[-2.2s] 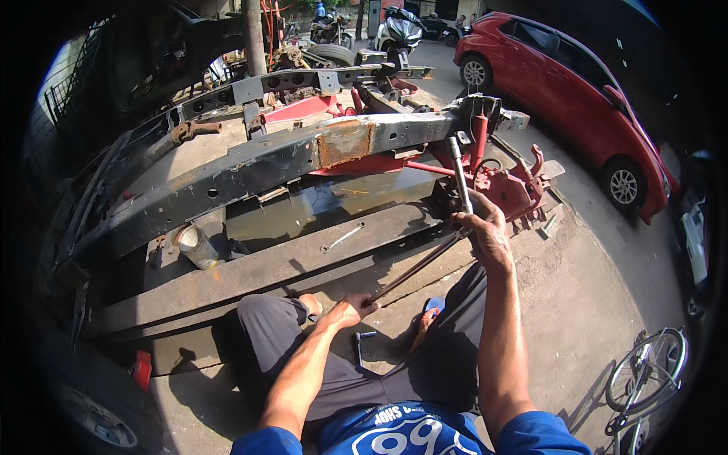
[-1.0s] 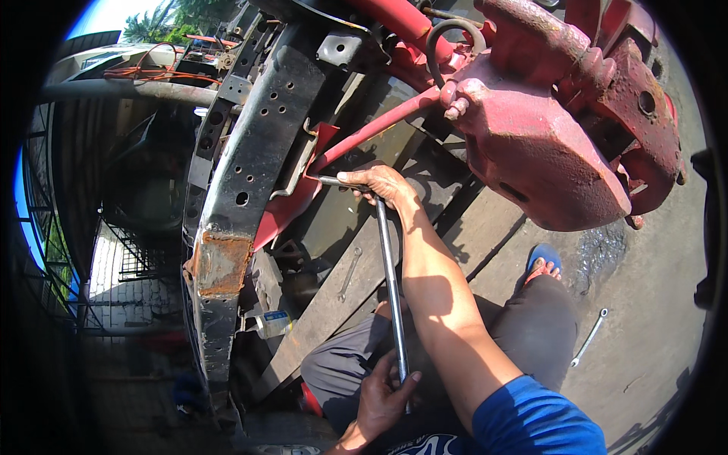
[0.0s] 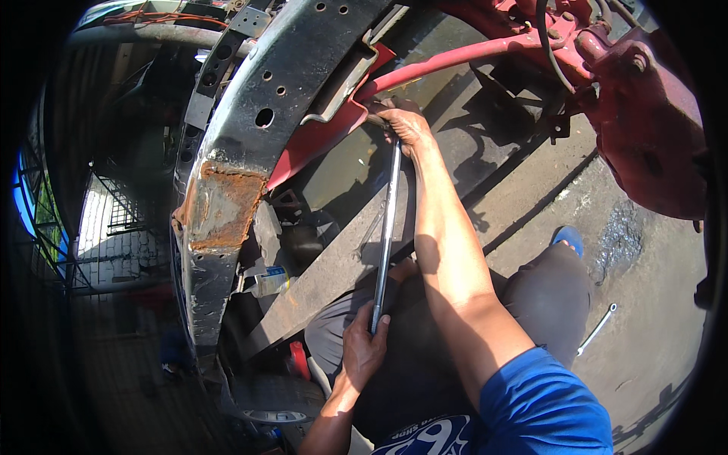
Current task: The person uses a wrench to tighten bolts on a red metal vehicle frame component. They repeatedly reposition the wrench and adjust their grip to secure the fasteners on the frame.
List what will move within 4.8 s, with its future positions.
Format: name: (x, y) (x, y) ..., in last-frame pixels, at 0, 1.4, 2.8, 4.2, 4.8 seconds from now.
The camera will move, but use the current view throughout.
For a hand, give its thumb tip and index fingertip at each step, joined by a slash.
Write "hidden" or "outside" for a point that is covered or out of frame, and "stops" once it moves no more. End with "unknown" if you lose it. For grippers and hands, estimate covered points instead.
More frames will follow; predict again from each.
long chrome socket wrench with extension: (388, 227) (350, 198) (347, 205) (334, 208) (338, 193)
left hand: (383, 316)/(370, 301) (315, 258)/(312, 245) (279, 261)/(291, 262) (267, 253)/(268, 241) (250, 232)/(255, 221)
right hand: (368, 111)/(373, 116) (324, 207)/(314, 225) (390, 104)/(386, 115) (397, 96)/(396, 112) (403, 97)/(400, 113)

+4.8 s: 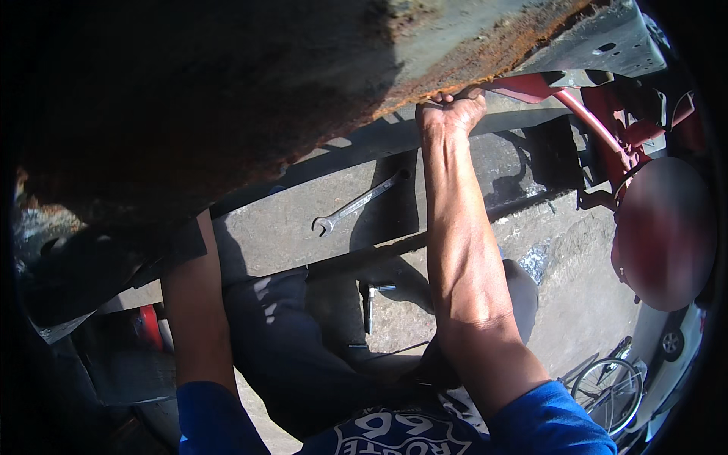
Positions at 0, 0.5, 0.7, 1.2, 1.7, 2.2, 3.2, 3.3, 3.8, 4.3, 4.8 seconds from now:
long chrome socket wrench with extension: (324, 125) (332, 110) (341, 146) (447, 232) (448, 242) (453, 205) (413, 231) (411, 224) (390, 216) (394, 217) (393, 209)
left hand: (141, 138)/(156, 120) (195, 118)/(212, 119) (255, 195)/(246, 204) (417, 334)/(402, 342) (428, 347)/(414, 356) (459, 354)/(443, 338) (385, 345)/(369, 351) (375, 335)/(360, 343) (349, 322)/(337, 318) (358, 327)/(346, 315) (355, 303)/(346, 299)
right hand: (475, 75)/(466, 86) (462, 71)/(454, 83) (456, 70)/(445, 77) (467, 80)/(453, 77) (459, 76)/(450, 82) (424, 60)/(420, 68) (438, 59)/(425, 65) (440, 60)/(426, 62) (440, 56)/(427, 66) (452, 65)/(440, 66) (466, 75)/(444, 72)

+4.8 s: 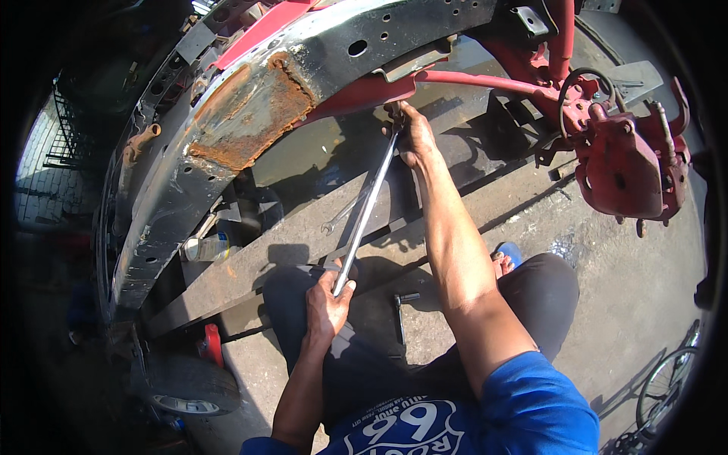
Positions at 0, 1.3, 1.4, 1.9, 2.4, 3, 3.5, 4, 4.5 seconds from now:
long chrome socket wrench with extension: (369, 207) (433, 241) (442, 242) (469, 275) (530, 229) (505, 176) (485, 167) (484, 156) (482, 168)
left hand: (354, 284)/(347, 282) (377, 257)/(377, 248) (389, 250)/(388, 238) (428, 185)/(413, 179) (429, 151)/(428, 139) (416, 125)/(406, 109) (398, 114)/(390, 106) (398, 107)/(386, 95) (400, 103)/(393, 97)
right hand: (403, 100)/(390, 105) (423, 251)/(423, 260) (434, 257)/(436, 265) (462, 295)/(473, 294) (559, 266)/(562, 251) (539, 196)/(540, 192) (518, 193)/(515, 180) (519, 183)/(521, 185) (517, 201)/(525, 203)

